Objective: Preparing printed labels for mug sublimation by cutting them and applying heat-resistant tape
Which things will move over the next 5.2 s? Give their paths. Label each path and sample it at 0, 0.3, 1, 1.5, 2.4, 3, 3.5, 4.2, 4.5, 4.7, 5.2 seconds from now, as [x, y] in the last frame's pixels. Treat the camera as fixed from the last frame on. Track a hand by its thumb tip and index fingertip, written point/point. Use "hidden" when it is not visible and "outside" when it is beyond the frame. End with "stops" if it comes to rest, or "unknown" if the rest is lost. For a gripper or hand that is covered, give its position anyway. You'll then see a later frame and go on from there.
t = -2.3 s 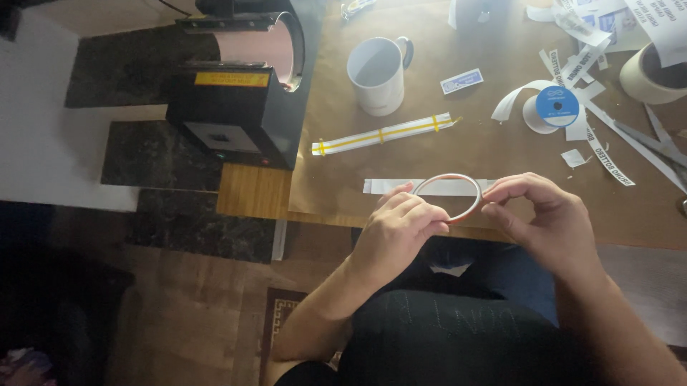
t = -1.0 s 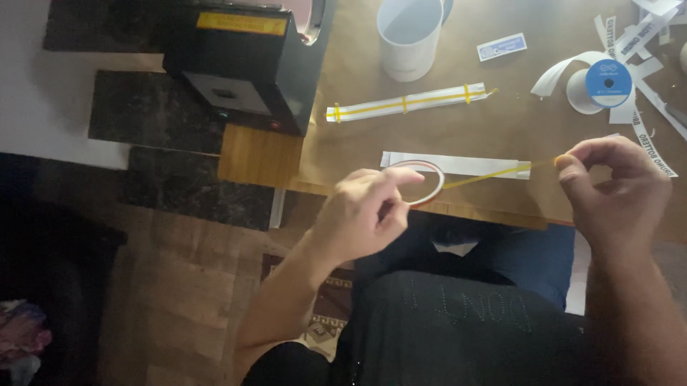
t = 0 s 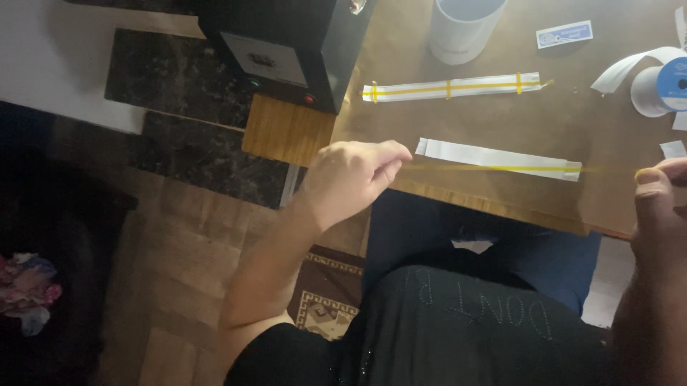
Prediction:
left hand: [395, 163]/[407, 159] [393, 147]/[394, 147] [395, 135]/[389, 142] [404, 139]/[394, 146] [391, 141]/[388, 146] [388, 134]/[397, 143] [399, 130]/[406, 138] [399, 129]/[406, 138] [400, 129]/[406, 134] [396, 129]/[405, 136] [394, 130]/[405, 137]
right hand: [651, 175]/[648, 178] [633, 178]/[642, 176] [590, 168]/[600, 176] [583, 167]/[599, 168] [601, 170]/[616, 181] [601, 172]/[617, 181] [595, 168]/[610, 176] [591, 171]/[603, 176] [587, 171]/[596, 179] [584, 170]/[597, 176] [585, 175]/[598, 161]

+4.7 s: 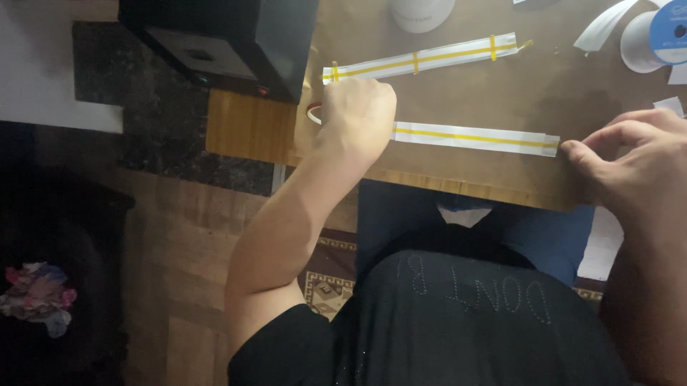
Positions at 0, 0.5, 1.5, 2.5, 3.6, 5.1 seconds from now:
thin roll of amber heat-resistant tape: [333, 114] [333, 113] [335, 112] [334, 113] [336, 113] [326, 136]
left hand: [362, 114]/[374, 120] [361, 114]/[375, 121] [363, 111]/[376, 117] [371, 114]/[380, 118] [382, 112]/[389, 113] [355, 121]/[349, 125]
right hand: [567, 142]/[582, 148] [568, 149]/[581, 132] [606, 163]/[585, 145] [467, 192]/[495, 137] [430, 203]/[426, 134] [398, 191]/[387, 130]

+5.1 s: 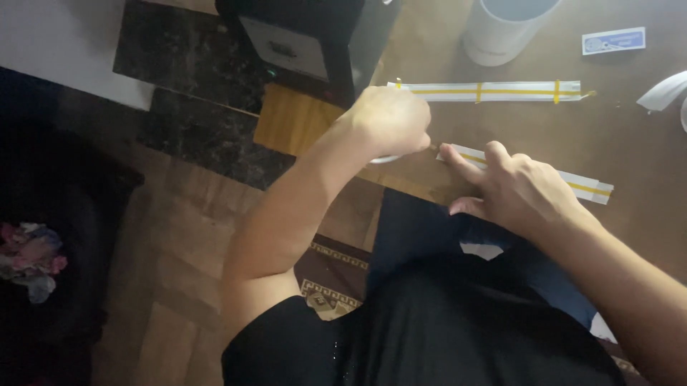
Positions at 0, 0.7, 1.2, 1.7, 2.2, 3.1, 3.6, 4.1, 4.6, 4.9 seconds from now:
thin roll of amber heat-resistant tape: [384, 146] [382, 143] [386, 148] [383, 149] [375, 153] [380, 154] [381, 155] [381, 163] [401, 127] [419, 96]
metal scissors: hidden outside outside outside outside [428, 219] [419, 201] [416, 203] [449, 238] [510, 238]
left hand: [418, 136]/[408, 139] [424, 141]/[410, 145] [416, 140]/[411, 151] [411, 143]/[404, 154] [416, 148]/[412, 145] [412, 150]/[414, 153] [416, 151]/[417, 151] [417, 150]/[419, 151] [410, 134]/[401, 138] [442, 109]/[448, 112]
right hand: [449, 210]/[447, 149] [465, 219]/[482, 151] outside outside [600, 263]/[574, 248] [419, 233]/[414, 246] [402, 214]/[399, 226] [399, 218]/[402, 229] [448, 277]/[455, 267] unknown

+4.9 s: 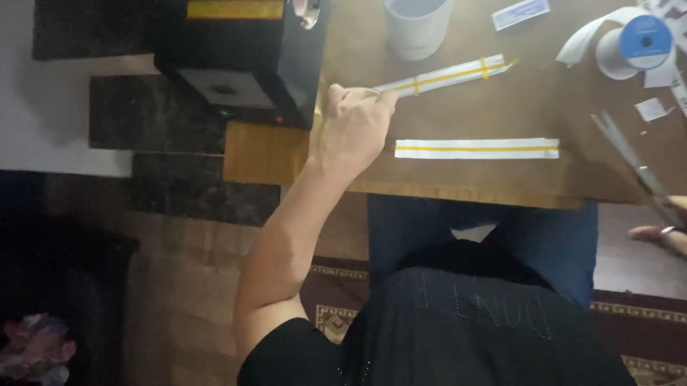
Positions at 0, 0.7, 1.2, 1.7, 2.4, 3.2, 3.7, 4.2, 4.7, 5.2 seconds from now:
thin roll of amber heat-resistant tape: [360, 99] [409, 120] [474, 187] [473, 181] [463, 186] [464, 217] [467, 213] [464, 213] [457, 211] [456, 216]
metal scissors: [476, 201] [661, 132] stops
left hand: [384, 106]/[391, 107] [417, 137]/[436, 120] [485, 191]/[507, 172] [489, 198]/[503, 180] [490, 208]/[488, 176] [493, 227]/[488, 176] [502, 214]/[491, 167] [503, 211]/[473, 162] [495, 209]/[468, 154] [495, 208]/[477, 161]

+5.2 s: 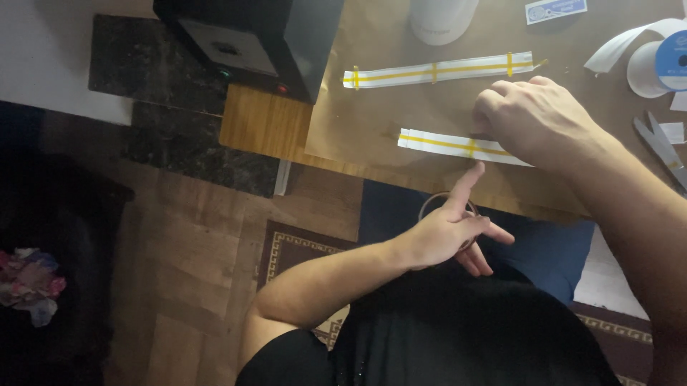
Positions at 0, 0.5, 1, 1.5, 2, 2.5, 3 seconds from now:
thin roll of amber heat-resistant tape: [448, 220] [446, 219] [443, 219] [440, 217] [434, 221] [455, 229] [475, 223]
left hand: [488, 219]/[480, 167] [483, 223]/[488, 187] [479, 221]/[486, 188] [478, 233]/[506, 218] [463, 228]/[456, 180] [468, 185]/[470, 205] [479, 183]/[475, 201]
right hand: [497, 126]/[490, 124] [492, 124]/[484, 127] [494, 164]/[471, 150] [497, 171]/[463, 152] [515, 176]/[462, 160] [512, 175]/[471, 161] [515, 171]/[478, 161]

